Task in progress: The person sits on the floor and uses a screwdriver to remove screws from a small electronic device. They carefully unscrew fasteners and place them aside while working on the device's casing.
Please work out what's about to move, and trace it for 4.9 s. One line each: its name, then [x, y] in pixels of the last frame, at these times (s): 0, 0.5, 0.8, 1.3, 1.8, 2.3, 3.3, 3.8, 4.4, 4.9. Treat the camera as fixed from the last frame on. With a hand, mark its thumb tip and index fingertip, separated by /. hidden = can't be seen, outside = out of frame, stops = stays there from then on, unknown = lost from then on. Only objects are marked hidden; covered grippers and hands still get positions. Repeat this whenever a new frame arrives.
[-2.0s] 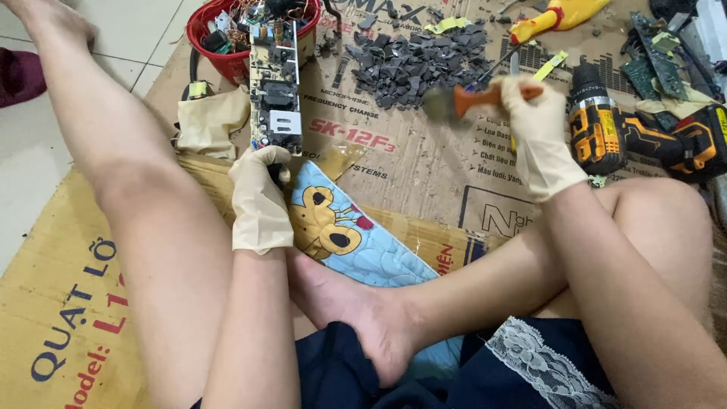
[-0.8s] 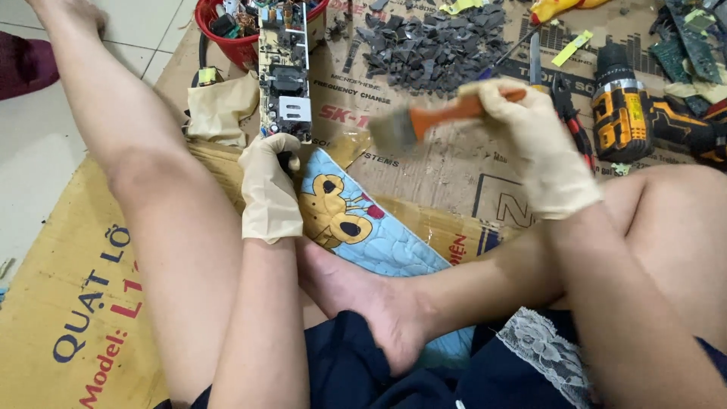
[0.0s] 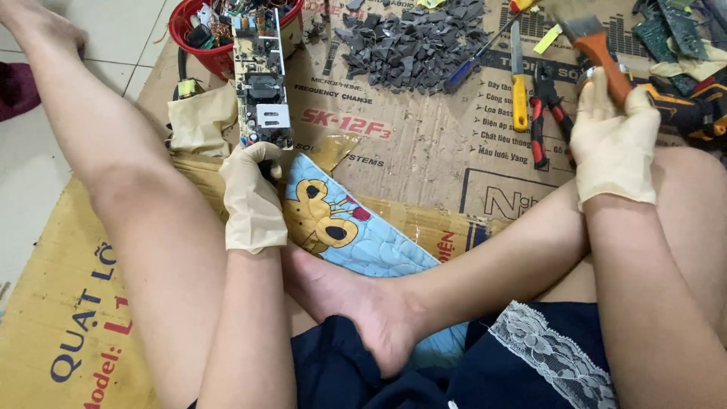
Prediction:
orange-handled paintbrush: [598, 51] [567, 94] stops
power supply circuit board with black cables: [262, 81] [265, 82] [269, 78] [318, 73] [447, 128] [472, 146] [448, 168] stops
left hand: [272, 156]/[266, 151] [279, 154]/[269, 151] [272, 153]/[259, 150] [289, 155]/[277, 144] [394, 184]/[393, 171] [401, 196]/[422, 178] [397, 197]/[385, 186] [393, 197]/[387, 184] [395, 198]/[390, 182] [397, 203]/[390, 182]
right hand: [639, 90]/[620, 82] [549, 111]/[523, 114] [538, 121]/[516, 123] [536, 120]/[514, 122] [529, 114]/[495, 128] [523, 113]/[498, 111] [517, 132]/[487, 141] [511, 130]/[491, 141] [488, 147]/[499, 161] [486, 156]/[499, 170]

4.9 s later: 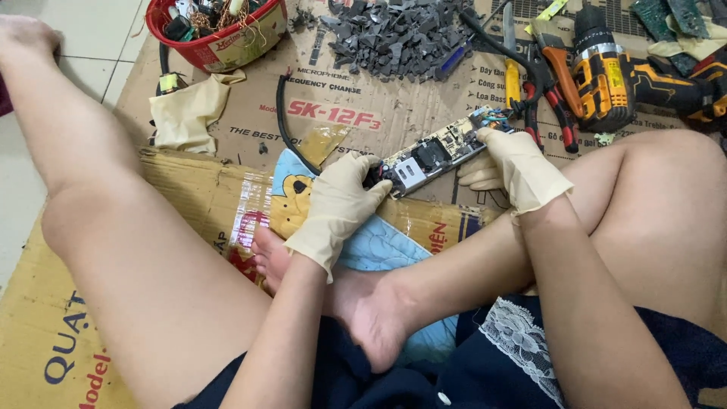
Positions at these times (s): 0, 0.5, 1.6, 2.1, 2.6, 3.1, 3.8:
left hand: [388, 187]/[379, 167] [382, 181]/[373, 164] [383, 191]/[373, 152] [378, 191]/[370, 153] [382, 187]/[373, 151] [376, 184]/[371, 164] [378, 189]/[368, 164]
right hand: [478, 133]/[493, 147] [552, 96]/[551, 104] [498, 94]/[496, 99] [504, 98]/[505, 101] [496, 97]/[501, 97] [501, 135]/[502, 132] [474, 81]/[474, 78]

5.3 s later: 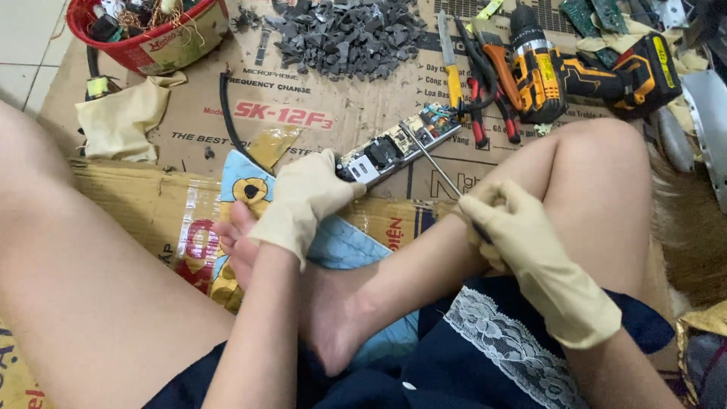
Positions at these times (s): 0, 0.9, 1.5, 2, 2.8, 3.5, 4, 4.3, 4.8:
power supply circuit board with black cables: [399, 144] [402, 146] [403, 149] [400, 144] [400, 142] [413, 137] [405, 139] stops
blue-handled screwdriver: [452, 185] [448, 209] [448, 208] [439, 214] stops
left hand: [366, 190]/[338, 174] [373, 189]/[349, 155] [369, 205]/[350, 163] [370, 201]/[351, 159] [386, 183]/[357, 138] [396, 169]/[400, 163] [389, 167]/[387, 162] [374, 145]/[370, 135] [387, 178]/[373, 150]
right hand: [464, 199]/[477, 206] [480, 244]/[462, 227] [476, 233]/[466, 215] [456, 228]/[451, 224] [460, 231]/[458, 214] [456, 235]/[452, 218] stops

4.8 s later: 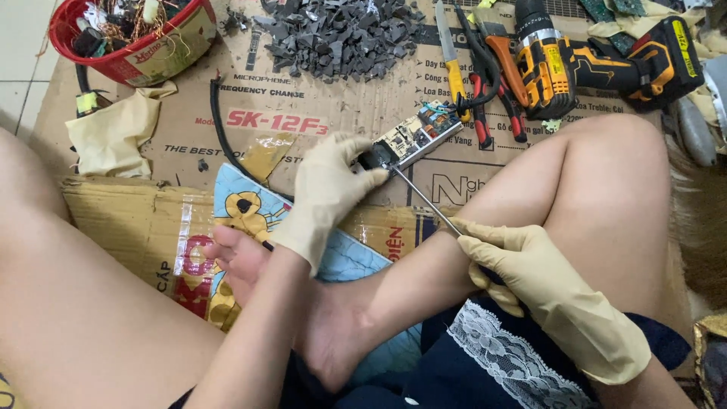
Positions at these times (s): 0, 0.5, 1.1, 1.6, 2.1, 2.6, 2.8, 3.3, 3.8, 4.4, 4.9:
left hand: [389, 179]/[374, 149] [380, 170]/[370, 152] [385, 166]/[376, 160] [388, 161]/[378, 160] [358, 149]/[349, 152] [322, 101]/[283, 25] [335, 159]/[334, 151] [358, 191]/[346, 151] [360, 191]/[347, 150] [359, 189]/[348, 149] [370, 196]/[355, 150]

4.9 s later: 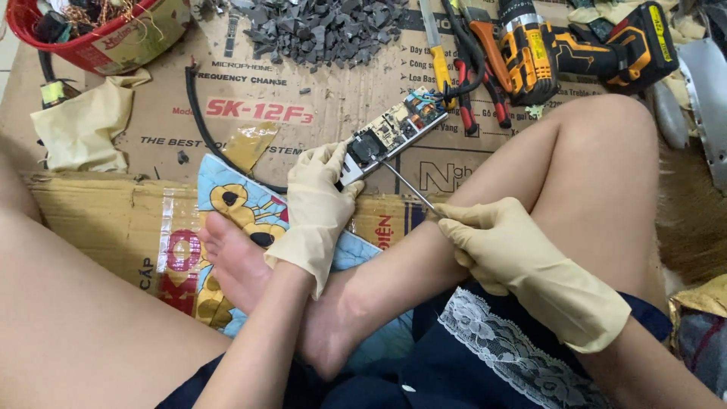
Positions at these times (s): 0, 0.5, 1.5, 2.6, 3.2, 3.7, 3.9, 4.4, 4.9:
power supply circuit board with black cables: [391, 130] [386, 133] [386, 128] [370, 121] [362, 137] [369, 133] stops
blue-handled screwdriver: [433, 209] [418, 222] [423, 207] [426, 170] [426, 203] [417, 206] stops
left hand: [364, 188]/[348, 142] [363, 185]/[346, 143] [360, 182]/[344, 143] [321, 141]/[323, 139] [333, 169]/[333, 148] [341, 173]/[321, 128] [346, 168]/[321, 123] stops
right hand: [446, 223]/[442, 205] [429, 223]/[422, 223] [432, 245]/[425, 221] [456, 202]/[440, 181] [455, 229]/[434, 212] [439, 231]/[423, 212] [426, 231]/[417, 205] [423, 226]/[415, 201] [426, 221]/[419, 198]

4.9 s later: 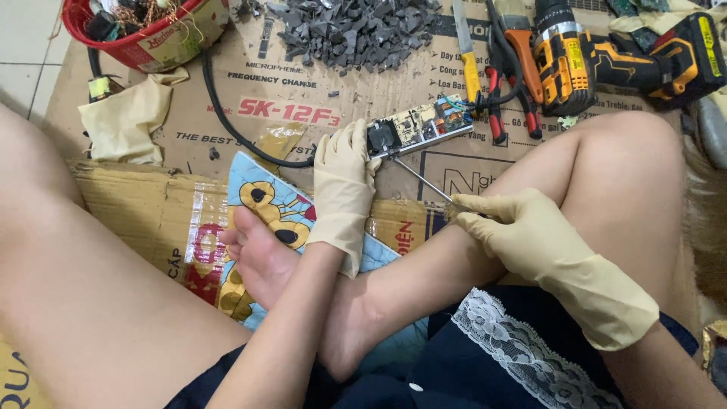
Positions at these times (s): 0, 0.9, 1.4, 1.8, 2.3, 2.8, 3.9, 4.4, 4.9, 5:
power supply circuit board with black cables: [409, 130] [410, 126] [417, 121] [415, 126] [420, 129] [426, 130] [393, 117] stops
blue-handled screwdriver: [450, 200] [432, 211] [464, 190] [476, 181] [477, 190] [476, 192] [471, 190] [472, 161] [454, 153] [451, 153]
left hand: [382, 160]/[361, 116] [385, 158]/[365, 115] [391, 153]/[371, 111] [384, 158]/[372, 116] [387, 157]/[372, 127] [389, 166]/[370, 127] [361, 115]/[356, 124] [348, 110]/[343, 126] [354, 111]/[350, 121] [354, 109]/[350, 122]
right hand: [459, 218]/[452, 195] [436, 218]/[444, 211] [472, 203]/[480, 233] [497, 195]/[490, 204] [498, 206]/[481, 208] [501, 215]/[483, 217] [498, 211]/[487, 202] [500, 172]/[478, 167] [478, 150]/[470, 172] [468, 150]/[469, 173]

